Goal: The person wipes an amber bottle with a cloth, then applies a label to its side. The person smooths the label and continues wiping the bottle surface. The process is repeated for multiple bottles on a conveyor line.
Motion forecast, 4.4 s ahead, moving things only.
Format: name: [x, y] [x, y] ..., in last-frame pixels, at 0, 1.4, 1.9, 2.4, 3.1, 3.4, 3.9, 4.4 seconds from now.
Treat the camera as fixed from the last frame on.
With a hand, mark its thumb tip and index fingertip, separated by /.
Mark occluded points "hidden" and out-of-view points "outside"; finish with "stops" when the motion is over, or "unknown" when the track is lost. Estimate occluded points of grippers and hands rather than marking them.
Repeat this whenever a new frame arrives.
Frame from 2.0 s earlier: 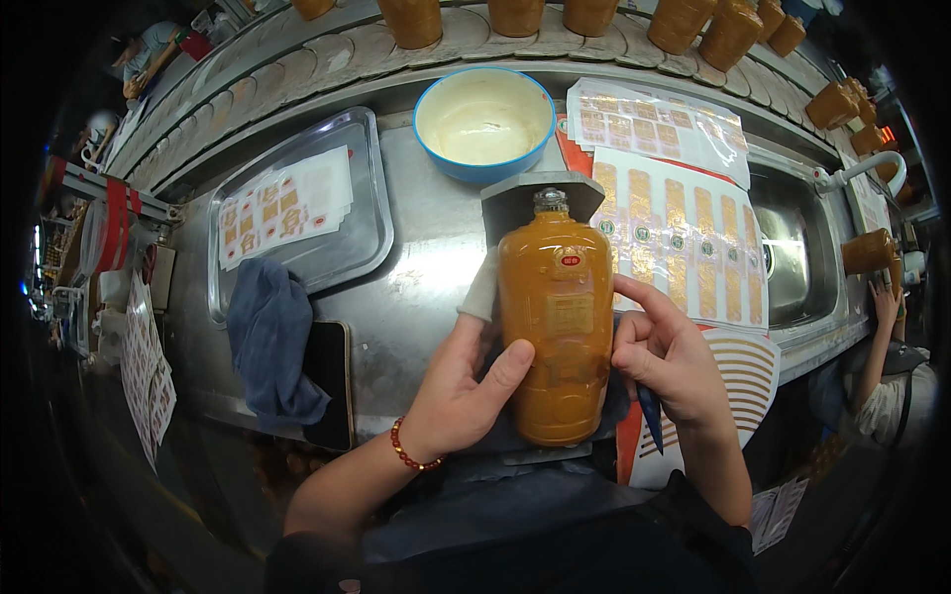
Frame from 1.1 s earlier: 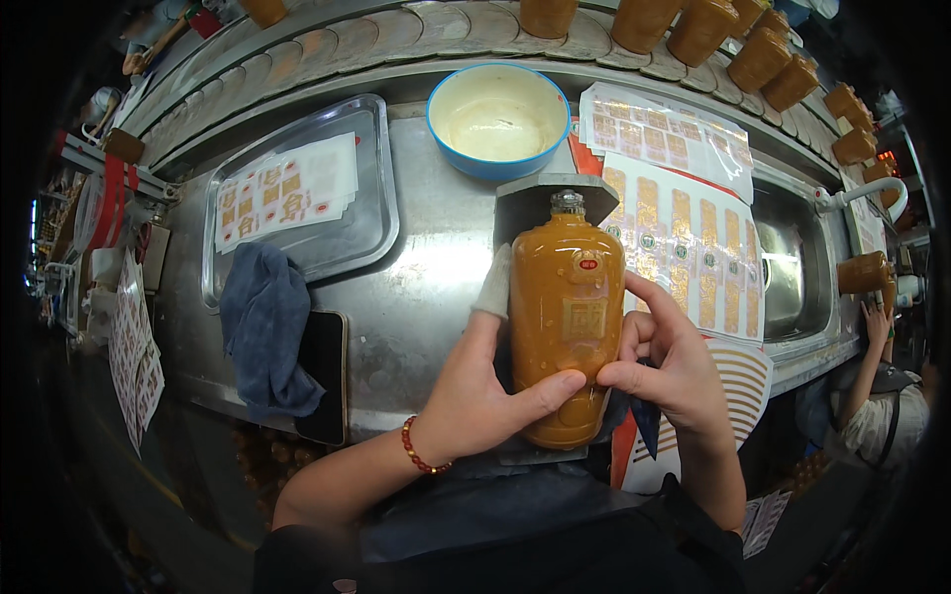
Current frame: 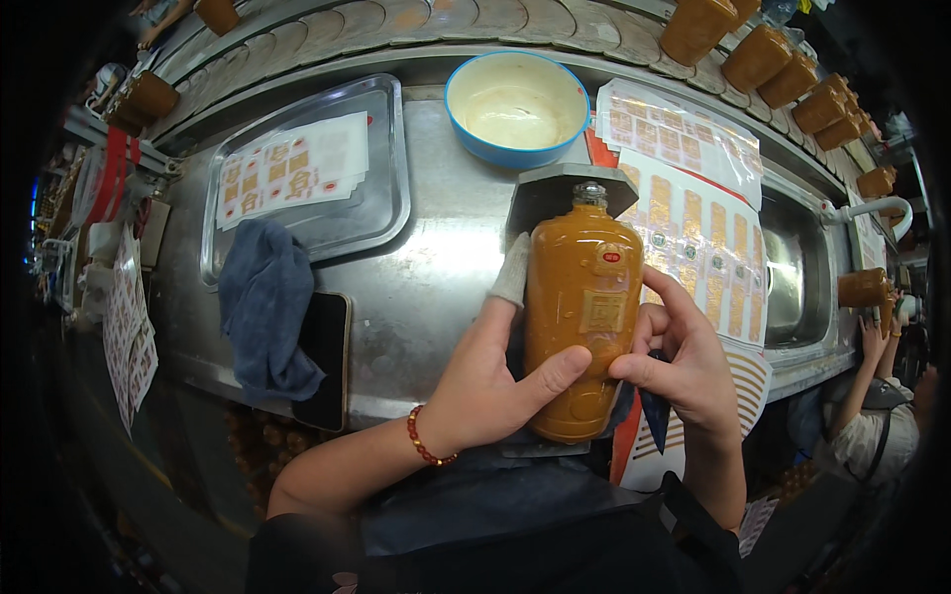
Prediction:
blue plastic scraper: [655, 411] [657, 391] [664, 377] [669, 350] [687, 275] [683, 255] [637, 189] [693, 257]
left hand: [579, 353]/[534, 253] [574, 317]/[531, 223] [577, 299]/[536, 211] [581, 280]/[557, 204] [588, 271]/[556, 200] [581, 269]/[559, 198] [523, 255]/[548, 202] [554, 332]/[517, 234]
right hand: [602, 370]/[623, 270] [607, 326]/[622, 245] [613, 311]/[626, 237] [609, 280]/[612, 220] [691, 199]/[648, 196] [676, 259]/[662, 211] [619, 208]/[618, 172] [668, 261]/[680, 251]

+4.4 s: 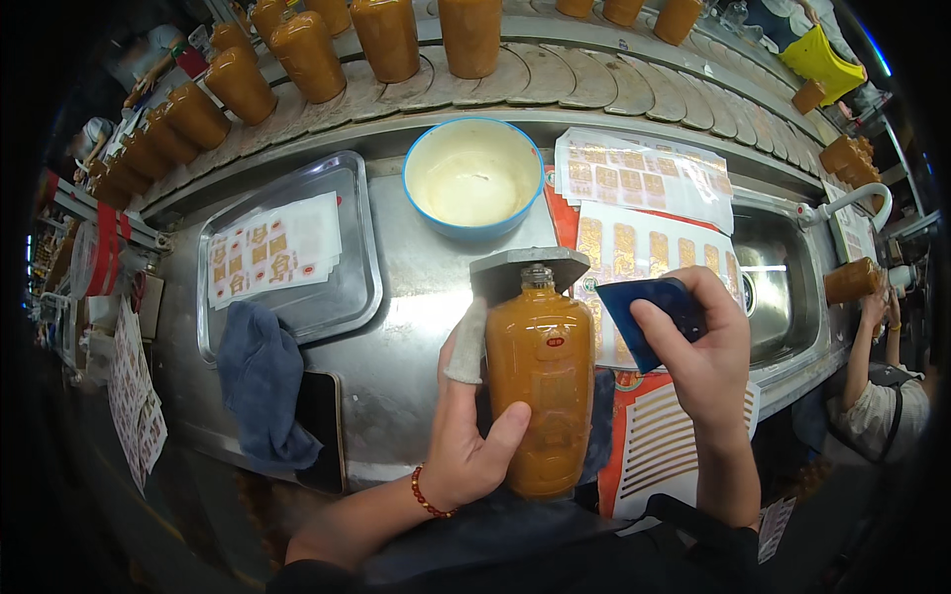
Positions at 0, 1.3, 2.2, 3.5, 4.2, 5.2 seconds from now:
blue plastic scraper: [648, 316] [624, 393] [569, 466] [576, 432] [594, 294] [565, 375]
left hand: [520, 402]/[479, 312] [534, 440]/[480, 341] [564, 489]/[503, 357] [556, 487]/[493, 351] [557, 486]/[492, 349] [555, 494]/[494, 360]
right hand: [622, 325]/[636, 311] [617, 395]/[622, 376] [592, 475]/[558, 452] [593, 455]/[549, 442] [586, 362]/[566, 332] [578, 319]/[564, 285]

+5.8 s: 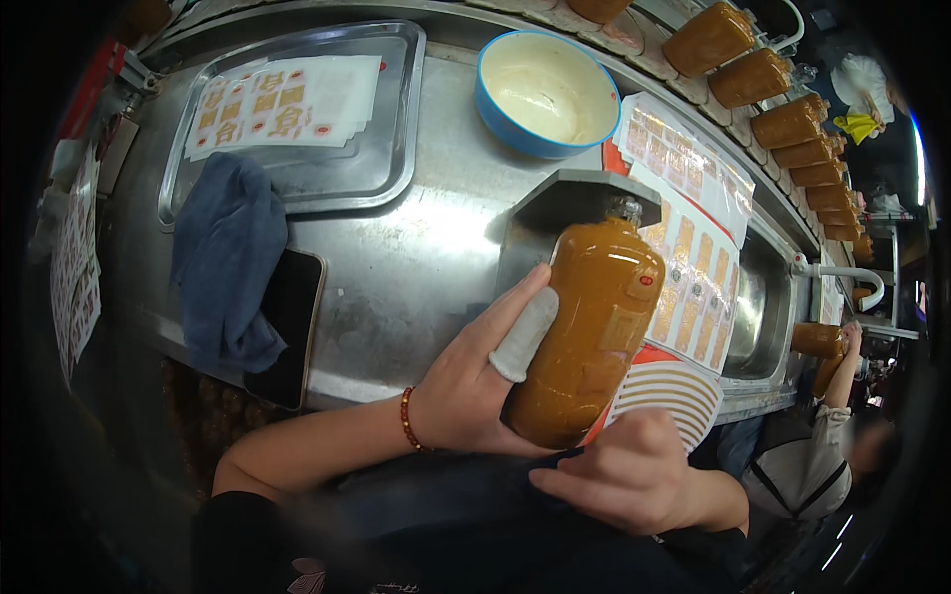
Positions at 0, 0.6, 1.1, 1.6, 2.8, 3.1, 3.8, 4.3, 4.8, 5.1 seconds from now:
amber bottle: [588, 330] [585, 333] [591, 334] [591, 333] [571, 319] [566, 326] [574, 337] [571, 326] [558, 318] [552, 312]
blue plastic scraper: [717, 260] [723, 308] [722, 255] [699, 303] [565, 371] [610, 331] [650, 289] [598, 361] [631, 346] [600, 342]
left hand: [560, 441]/[554, 289] [565, 424]/[566, 276] [557, 429]/[562, 272] [541, 419]/[549, 275] [540, 391]/[538, 278] [538, 397]/[538, 274] [532, 411]/[527, 285] [527, 406]/[525, 278] [507, 404]/[509, 271] [505, 407]/[499, 266]
right hand: [598, 458]/[565, 443] [665, 337]/[683, 305] [689, 277]/[699, 259] [665, 315]/[677, 300] [558, 378]/[559, 350] [609, 325]/[621, 300] [654, 272]/[666, 252] [602, 359]/[611, 334] [619, 338]/[629, 322] [614, 355]/[629, 337]

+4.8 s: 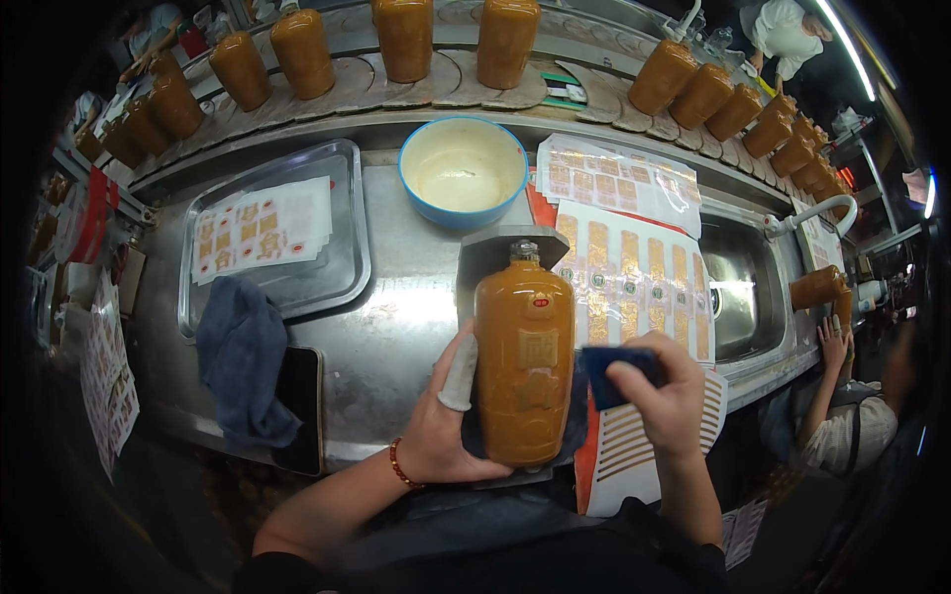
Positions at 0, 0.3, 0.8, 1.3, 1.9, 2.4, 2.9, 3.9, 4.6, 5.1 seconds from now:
amber bottle: [523, 359] [514, 356] [524, 357] [514, 342] [493, 347] [474, 342] [454, 337] [405, 297] stops
blue plastic scraper: [615, 373] [577, 375] [555, 403] [498, 445] [729, 294] [714, 295] [738, 324] hidden [486, 459] [489, 430]
gold label strip with green emblem: [700, 303] [700, 303] [700, 303] [700, 303] [700, 303] [686, 297] [712, 313] [507, 416] [399, 374] [404, 358]
left hand: [515, 459]/[477, 332] [513, 462]/[470, 331] [513, 452]/[477, 331] [517, 460]/[472, 325] [497, 460]/[453, 322] [478, 452]/[434, 318] [460, 448]/[409, 310] [380, 473]/[367, 391] [340, 385]/[345, 364] [350, 361]/[358, 346]
right hand: [600, 369]/[607, 352] [598, 385]/[603, 362] [575, 410]/[560, 396] [543, 426]/[522, 409] [741, 268]/[727, 274] [686, 267]/[687, 274] [718, 298]/[718, 301] [576, 439]/[582, 429] [475, 392]/[491, 385] [476, 367]/[484, 360]

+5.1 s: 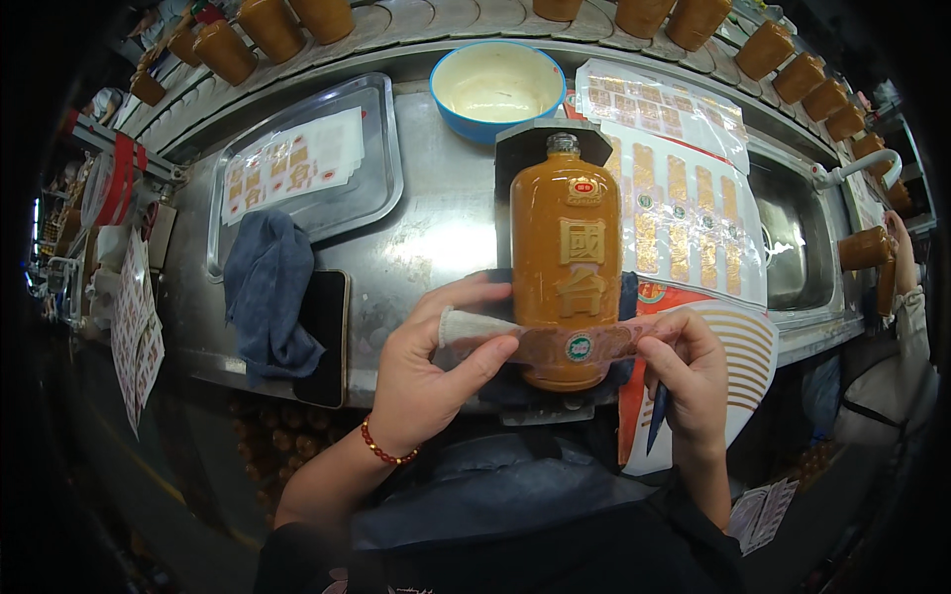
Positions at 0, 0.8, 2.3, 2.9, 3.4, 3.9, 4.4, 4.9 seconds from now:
blue plastic scraper: [657, 414] [653, 406] [633, 386] [642, 384] [632, 389] [637, 390] [640, 414] [654, 394]
left hand: [507, 350]/[510, 329] [506, 341]/[509, 325] [505, 332]/[506, 315] [517, 318]/[485, 242] [537, 325]/[505, 247] [542, 328]/[515, 249] [548, 370]/[504, 268] [554, 360]/[509, 252]
right hand: [641, 347]/[650, 341] [635, 339]/[645, 333] [613, 322]/[620, 312] [616, 321]/[624, 260] [603, 329]/[607, 261] [606, 331]/[610, 270] [599, 373]/[615, 282] [616, 345]/[617, 274]

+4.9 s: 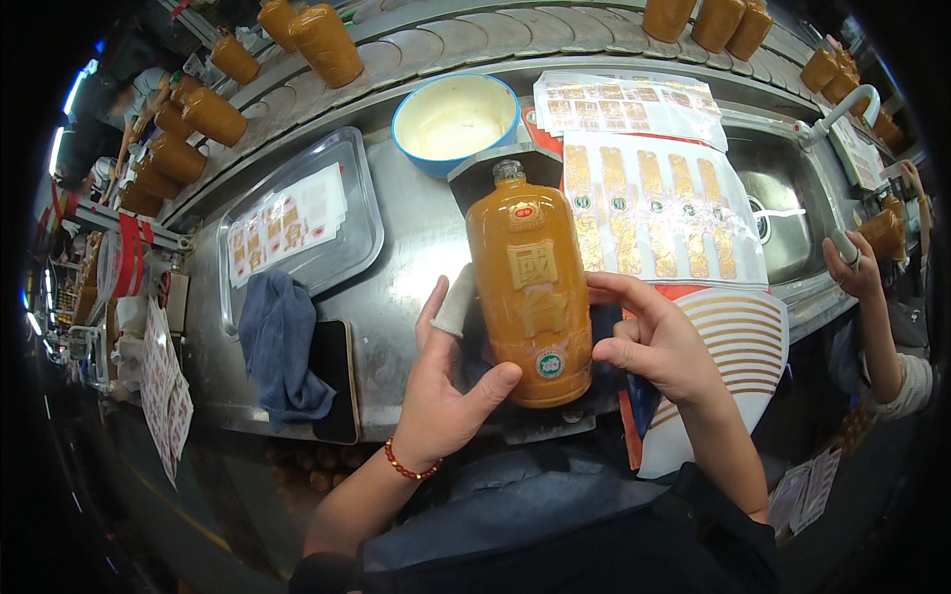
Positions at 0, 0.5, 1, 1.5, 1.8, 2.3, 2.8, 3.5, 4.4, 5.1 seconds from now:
blue plastic scraper: [642, 398] [632, 387] [676, 362] [546, 132] [545, 93] [801, 259] [794, 321] [625, 423] [625, 418] [625, 414]
blue bowl with cream interior: [456, 125] [456, 125] [456, 125] [457, 130] [469, 42] [796, 174] [811, 204] [811, 204] hidden hidden
left hand: [524, 376]/[470, 280] [551, 356]/[486, 265] [527, 384]/[452, 275] [423, 383]/[380, 311] [385, 376]/[359, 319] [459, 391]/[446, 328] [571, 405]/[528, 298] [551, 374]/[482, 279] [553, 367]/[490, 274] [555, 367]/[496, 275]
right hand: [588, 353]/[585, 282] [577, 332]/[573, 282] [641, 300]/[629, 255] [495, 113]/[520, 122] [530, 70]/[533, 75] [801, 219]/[786, 205] [802, 250]/[771, 249] [573, 368]/[577, 305] [570, 355]/[567, 306] [572, 350]/[568, 302]

